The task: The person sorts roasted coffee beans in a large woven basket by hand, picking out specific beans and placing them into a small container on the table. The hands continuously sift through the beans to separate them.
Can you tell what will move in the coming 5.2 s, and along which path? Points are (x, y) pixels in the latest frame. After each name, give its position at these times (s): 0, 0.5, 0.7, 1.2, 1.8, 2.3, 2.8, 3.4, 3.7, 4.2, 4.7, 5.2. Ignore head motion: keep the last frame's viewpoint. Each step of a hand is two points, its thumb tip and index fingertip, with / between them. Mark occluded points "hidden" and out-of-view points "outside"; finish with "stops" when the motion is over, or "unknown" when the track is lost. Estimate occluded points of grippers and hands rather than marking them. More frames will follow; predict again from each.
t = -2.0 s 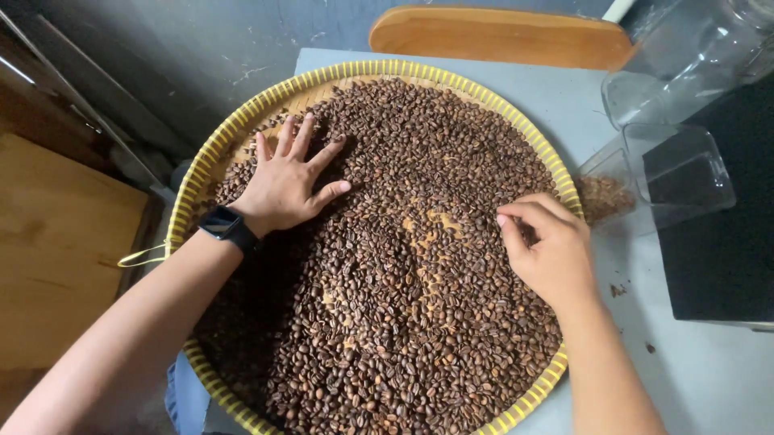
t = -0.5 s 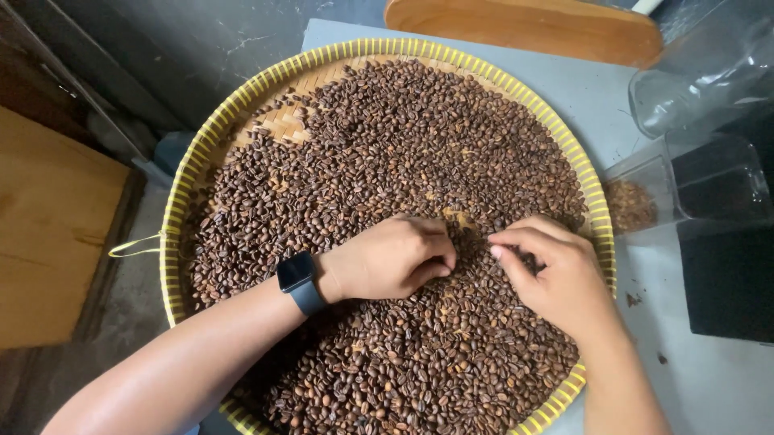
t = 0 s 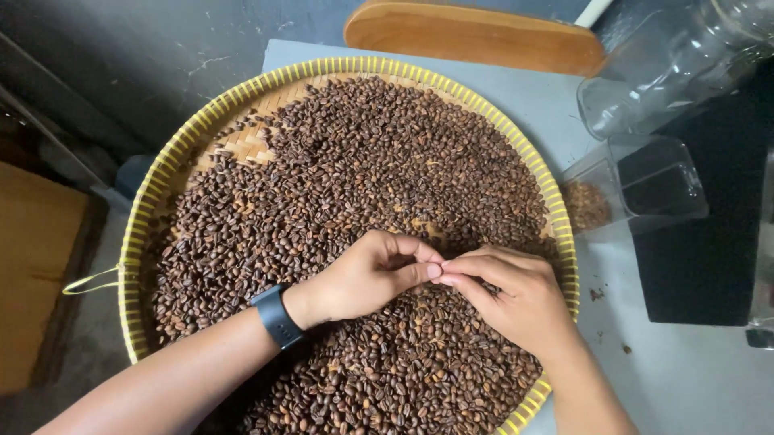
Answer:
roasted coffee bean: (441, 267) (647, 194) hidden hidden hidden hidden hidden hidden hidden hidden hidden hidden
roasted coffee bean: hidden hidden hidden hidden (504, 247) (638, 206) hidden hidden hidden hidden hidden hidden
roasted coffee bean: hidden hidden hidden hidden hidden hidden hidden hidden hidden (484, 266) (633, 205) (677, 196)
left hand: (439, 274)/(446, 282) (441, 373)/(466, 333) (441, 406)/(476, 364) (431, 340)/(428, 343) (425, 318)/(431, 302) (422, 324)/(438, 306) (425, 319)/(421, 309) (423, 316)/(420, 308) (423, 317)/(419, 309) (421, 318)/(418, 311) (420, 324)/(418, 318) (418, 323)/(416, 318)
right hand: (445, 276)/(444, 270) (652, 195)/(655, 200) (658, 197)/(656, 203) (525, 244)/(518, 238) (511, 251)/(504, 245) (665, 200)/(652, 198) (515, 269)/(505, 258) (483, 272)/(474, 262) (483, 271)/(474, 264) (494, 267)/(478, 258) (642, 205)/(648, 202) (682, 199)/(686, 191)

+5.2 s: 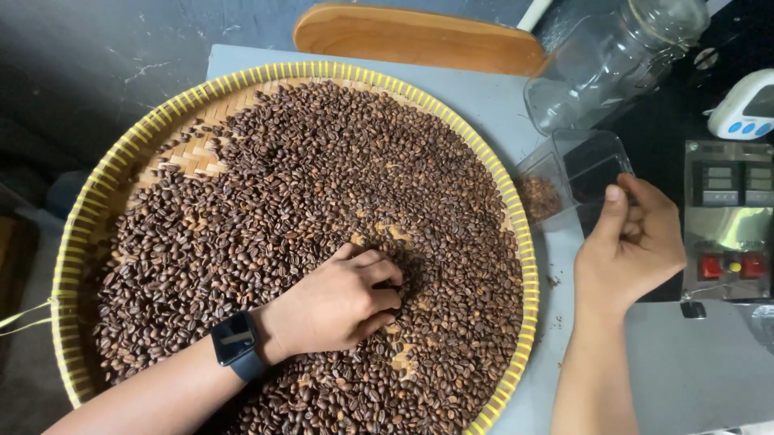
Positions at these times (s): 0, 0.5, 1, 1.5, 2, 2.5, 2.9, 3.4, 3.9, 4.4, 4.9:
roasted coffee bean: hidden hidden hidden (487, 270) (503, 243) (508, 257) (571, 208) (603, 188) hidden hidden hidden
right hand: (620, 186)/(624, 178) (517, 266)/(496, 251) (504, 275)/(491, 262) (495, 277)/(485, 267) (510, 252)/(500, 234) (511, 257)/(513, 229) (574, 209)/(587, 198) (616, 191)/(634, 183) (608, 196)/(645, 183) (498, 243)/(491, 234) (460, 267)/(453, 253)

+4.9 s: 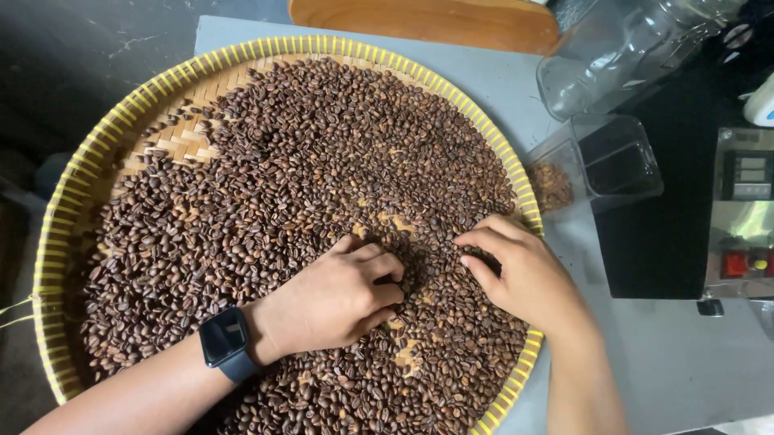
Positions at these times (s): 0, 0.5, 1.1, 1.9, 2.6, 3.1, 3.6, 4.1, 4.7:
roasted coffee bean: hidden hidden (456, 239) (481, 218) (573, 199) hidden hidden hidden hidden
left hand: (389, 323)/(389, 313) (390, 319)/(388, 305) (390, 320)/(389, 304) (390, 322)/(387, 306) (390, 323)/(389, 311) (390, 325)/(393, 314) (388, 328)/(392, 319) (380, 307)/(384, 314) (300, 183)/(249, 117)
right hand: (465, 258)/(458, 244) (466, 251)/(458, 248) (462, 244)/(453, 234) (487, 219)/(481, 215) (576, 201)/(579, 198) (490, 291)/(479, 290) (621, 187)/(619, 193) (618, 187)/(613, 178) (496, 212)/(489, 206)

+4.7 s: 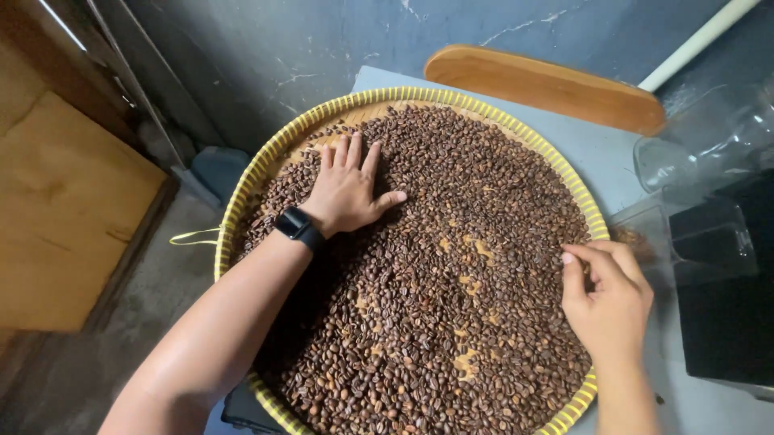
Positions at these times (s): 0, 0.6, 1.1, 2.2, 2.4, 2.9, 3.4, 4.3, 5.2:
roasted coffee bean: hidden hidden hidden hidden (436, 332) (496, 306) (737, 264) hidden hidden
left hand: (407, 194)/(379, 139) (399, 179)/(405, 159) (334, 311)/(332, 308) (365, 349)/(359, 348) (427, 334)/(430, 340) (493, 311)/(499, 314) (463, 402)/(484, 381) (449, 299)/(465, 293) (487, 384)/(499, 302)
right hand: (572, 255)/(565, 248) (559, 252)/(558, 248) (570, 255)/(569, 250) (536, 281)/(534, 270) (483, 351)/(478, 319) (499, 313)/(500, 305) (739, 264)/(740, 271) (526, 280)/(521, 272) (516, 290)/(511, 286)

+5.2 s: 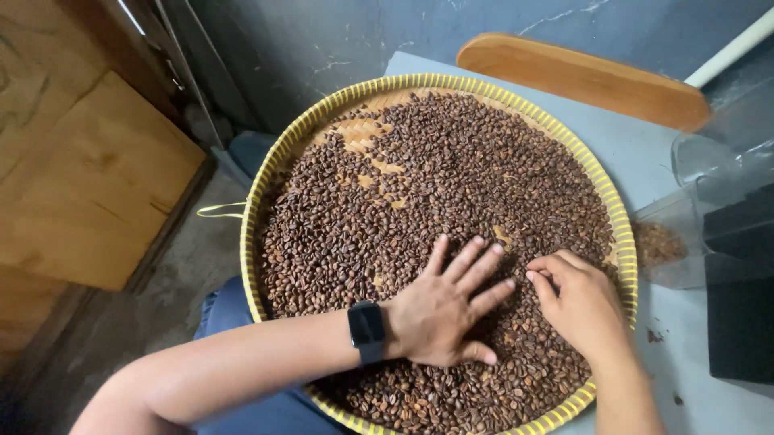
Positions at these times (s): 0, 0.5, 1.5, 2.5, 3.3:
left hand: (502, 360)/(518, 284) (485, 321)/(509, 259) (443, 194)/(435, 139) (443, 191)/(436, 139) (437, 192)/(433, 167)
right hand: (535, 275)/(530, 272) (534, 274)/(529, 273) (547, 272)/(546, 249) (539, 262)/(542, 258) (533, 277)/(529, 269)

